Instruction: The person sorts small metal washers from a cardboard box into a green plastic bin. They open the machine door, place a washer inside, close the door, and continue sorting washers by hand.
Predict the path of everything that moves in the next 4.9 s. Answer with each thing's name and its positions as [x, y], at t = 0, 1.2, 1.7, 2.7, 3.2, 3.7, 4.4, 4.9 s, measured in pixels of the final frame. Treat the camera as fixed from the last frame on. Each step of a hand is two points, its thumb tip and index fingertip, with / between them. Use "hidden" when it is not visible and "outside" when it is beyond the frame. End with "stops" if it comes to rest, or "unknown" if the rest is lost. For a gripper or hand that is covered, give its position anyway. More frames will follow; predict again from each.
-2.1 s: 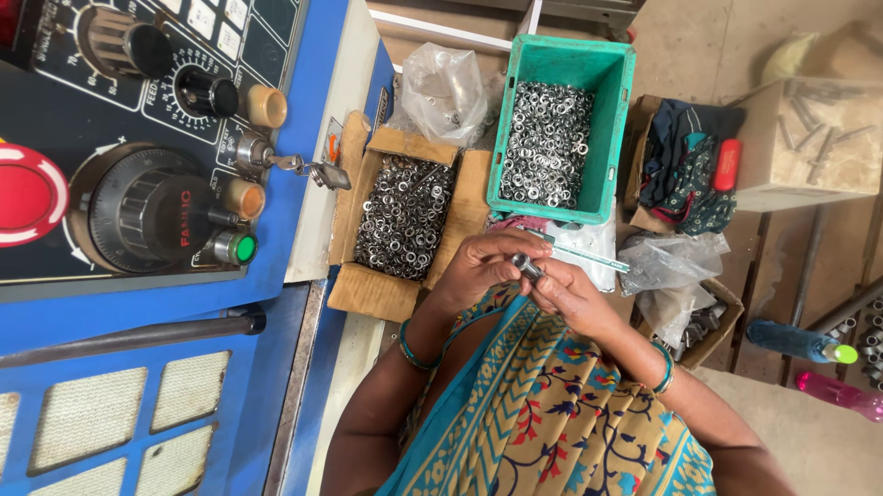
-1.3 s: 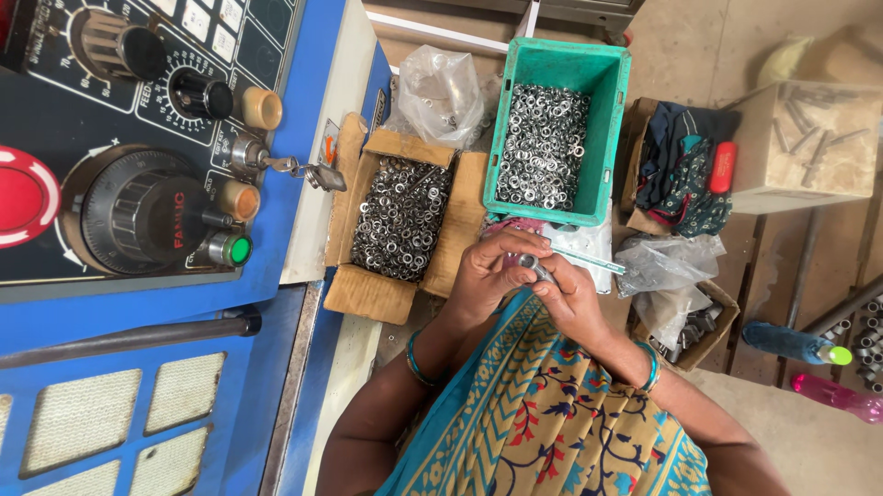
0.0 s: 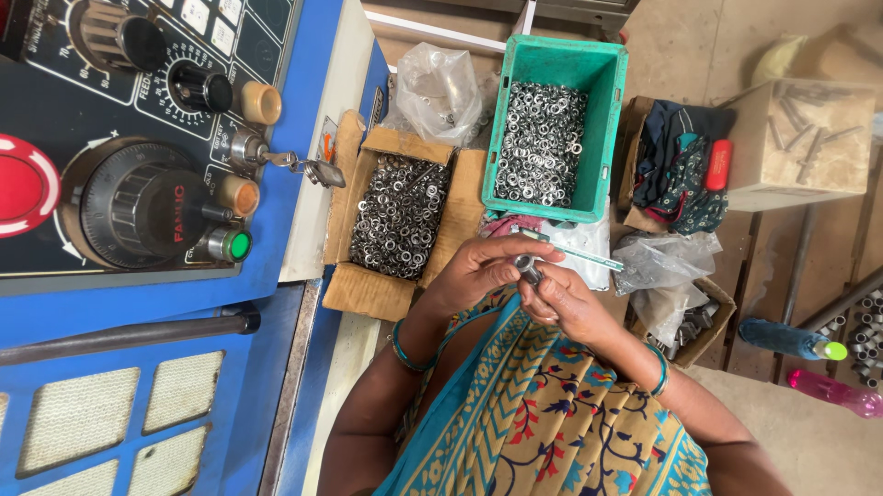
cylindrical steel gauge tool: [533, 273] [534, 275] [536, 284] [541, 295] [542, 289] [540, 306] [542, 290] [542, 289]
small metal washer: [524, 262] [527, 267] [528, 274] [531, 285] [532, 281] [529, 298] [529, 285] [533, 282]
left hand: [518, 271]/[545, 251] [525, 279]/[553, 254] [524, 285]/[550, 274] [521, 299]/[556, 285] [524, 293]/[555, 283] [517, 313]/[562, 301] [531, 297]/[558, 287] [524, 289]/[561, 267]
right hand: [549, 279]/[532, 302] [543, 285]/[531, 299] [554, 294]/[532, 311] [568, 299]/[547, 325] [560, 302]/[534, 313] [566, 311]/[543, 335] [544, 303]/[533, 300] [564, 299]/[552, 323]

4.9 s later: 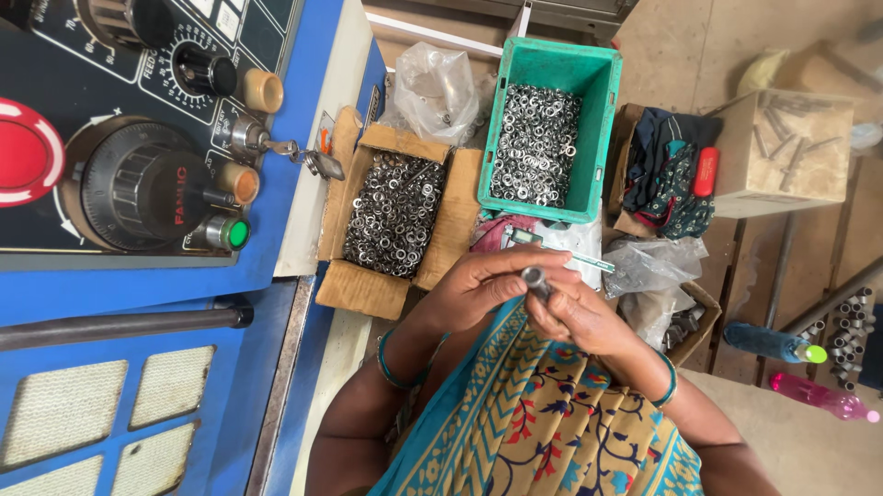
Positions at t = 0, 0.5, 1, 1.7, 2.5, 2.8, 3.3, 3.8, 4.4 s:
cylindrical steel gauge tool: [538, 285] [539, 284] [541, 284] [540, 284] [542, 301] [544, 293] [540, 285] [529, 289] [548, 267]
small metal washer: [531, 276] [531, 276] [535, 276] [531, 277] [533, 293] [534, 288] [533, 278] [519, 286] [530, 257]
left hand: [522, 282]/[559, 261] [530, 290]/[551, 276] [524, 282]/[562, 261] [529, 291]/[551, 274] [527, 305]/[560, 294] [534, 302]/[557, 283] [528, 289]/[561, 266] [522, 297]/[547, 278] [526, 269]/[537, 238]
right hand: [560, 295]/[547, 320] [541, 298]/[528, 297] [555, 296]/[540, 314] [536, 299]/[534, 296] [566, 315]/[547, 333] [538, 306]/[539, 295] [560, 300]/[541, 315] [529, 308]/[523, 293] [542, 280]/[552, 263]

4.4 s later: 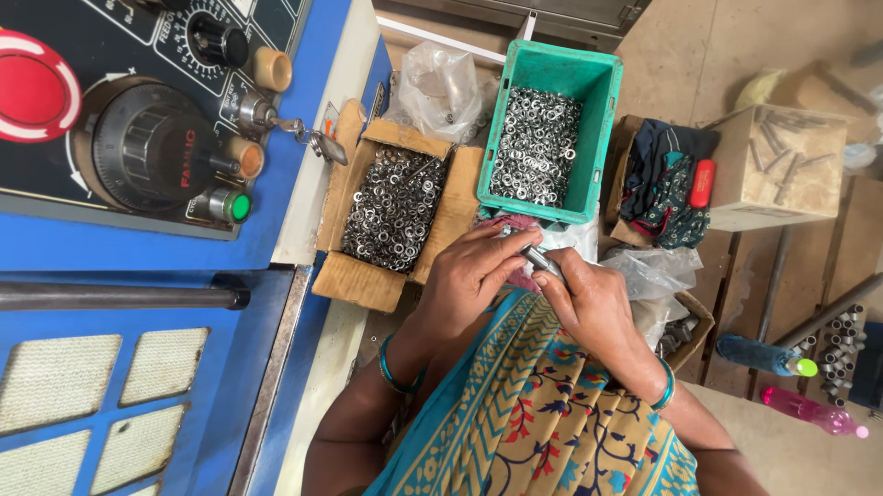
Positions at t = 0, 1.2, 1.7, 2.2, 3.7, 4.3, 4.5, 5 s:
cylindrical steel gauge tool: [544, 262] [538, 269] [541, 260] [542, 273] [541, 280] [538, 266] [540, 260] [539, 271]
left hand: [522, 260]/[534, 230] [527, 269]/[551, 258] [531, 266]/[545, 242] [526, 272]/[559, 255] [524, 274]/[560, 261] [530, 272]/[547, 252] [533, 265]/[546, 243] [527, 268]/[553, 256]
right hand: [537, 274]/[548, 258] [556, 280]/[520, 280] [536, 276]/[532, 242] [566, 281]/[541, 306] [567, 275]/[548, 312] [548, 278]/[528, 283] [537, 275]/[534, 271] [562, 281]/[536, 302]

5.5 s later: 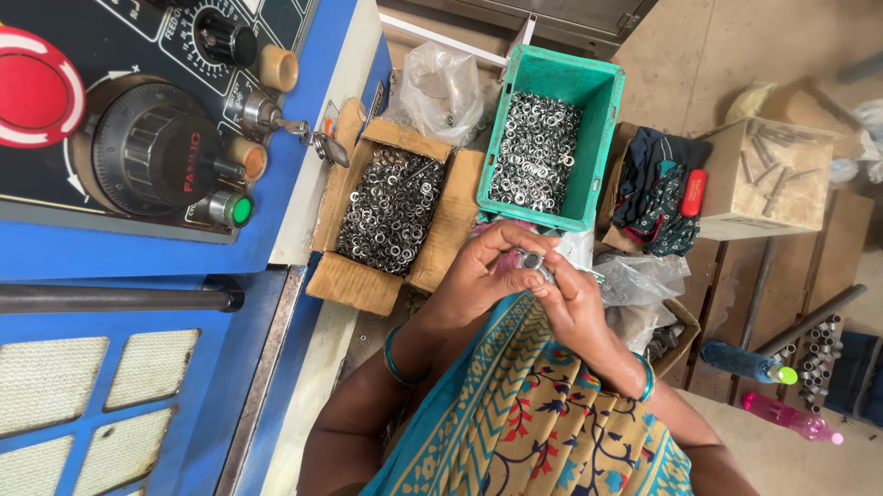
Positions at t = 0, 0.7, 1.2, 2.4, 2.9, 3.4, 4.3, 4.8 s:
cylindrical steel gauge tool: [539, 269] [539, 283] [541, 277] [515, 243] [502, 248] [502, 250] hidden hidden
small metal washer: [531, 260] [532, 275] [534, 268] [472, 203] [461, 225] [452, 216] [437, 204] [427, 194]
left hand: [535, 278]/[547, 251] [531, 295]/[543, 273] [522, 283]/[556, 256] [472, 216]/[480, 195] [458, 233]/[464, 216] [449, 223]/[453, 220] [435, 208]/[441, 209] [423, 197]/[429, 199]
right hand: [535, 284]/[535, 271] [544, 298]/[534, 303] [553, 293]/[532, 303] [513, 256]/[525, 252] [493, 260]/[501, 254] [490, 256]/[495, 253] [477, 261]/[489, 243] [478, 260]/[489, 245]

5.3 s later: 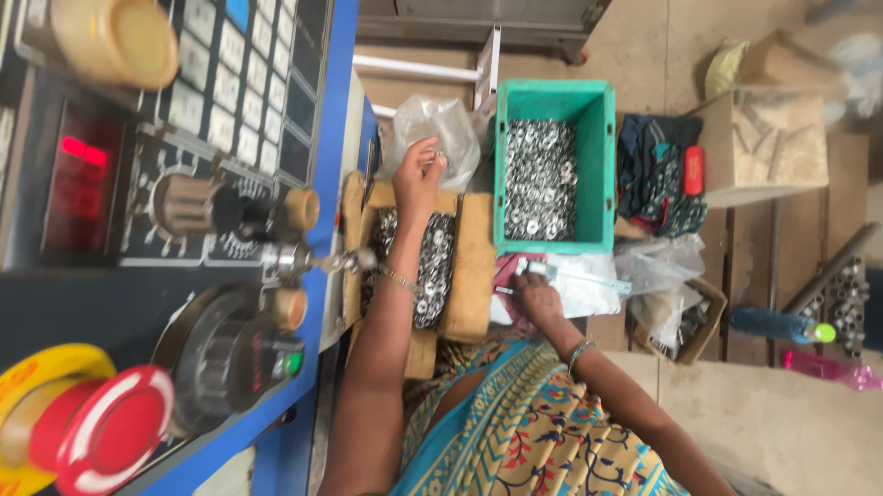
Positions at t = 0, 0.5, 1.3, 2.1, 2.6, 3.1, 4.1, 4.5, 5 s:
cylindrical steel gauge tool: hidden hidden hidden hidden [534, 272] [538, 323] [576, 380] [564, 358] [550, 382]
handful of metal washers: hidden hidden [425, 151] [420, 148] [468, 208] [500, 317] [545, 355] [546, 352] [524, 361]
left hand: [442, 158]/[437, 148] [444, 150]/[442, 155] [457, 150]/[451, 126] [453, 139]/[453, 145] [456, 200]/[471, 190] [493, 317]/[503, 289] [544, 373]/[548, 345] [545, 370]/[548, 341] [526, 379]/[530, 355]
right hand: [515, 284]/[510, 268] [512, 293]/[513, 276] [523, 293]/[516, 276] [520, 287]/[513, 271] [541, 291]/[529, 284] [547, 341]/[540, 317] [580, 396]/[572, 371] [574, 371]/[562, 367] [556, 398]/[553, 381]

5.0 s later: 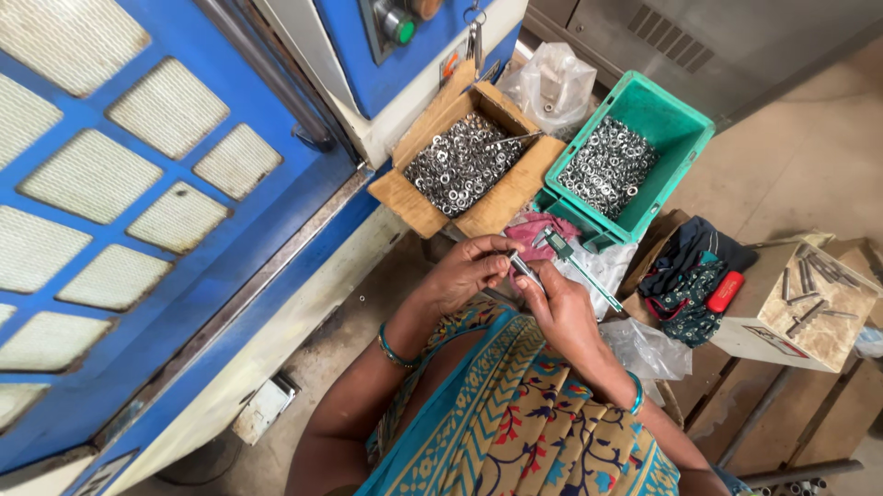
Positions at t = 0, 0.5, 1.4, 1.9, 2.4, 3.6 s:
cylindrical steel gauge tool: [524, 269] [505, 268] [461, 289] [456, 286] [462, 275] [443, 275]
handful of metal washers: [510, 255] [485, 258] [443, 268] [445, 272] [428, 255] [419, 250]
left hand: [504, 262]/[519, 251] [482, 269]/[493, 249] [441, 278]/[453, 264] [439, 276]/[453, 271] [412, 238]/[445, 223] [427, 262]/[438, 228]
right hand: [521, 281]/[525, 274] [503, 281]/[498, 283] [452, 295]/[458, 288] [450, 296]/[451, 296] [452, 285]/[454, 283] [434, 285]/[444, 276]

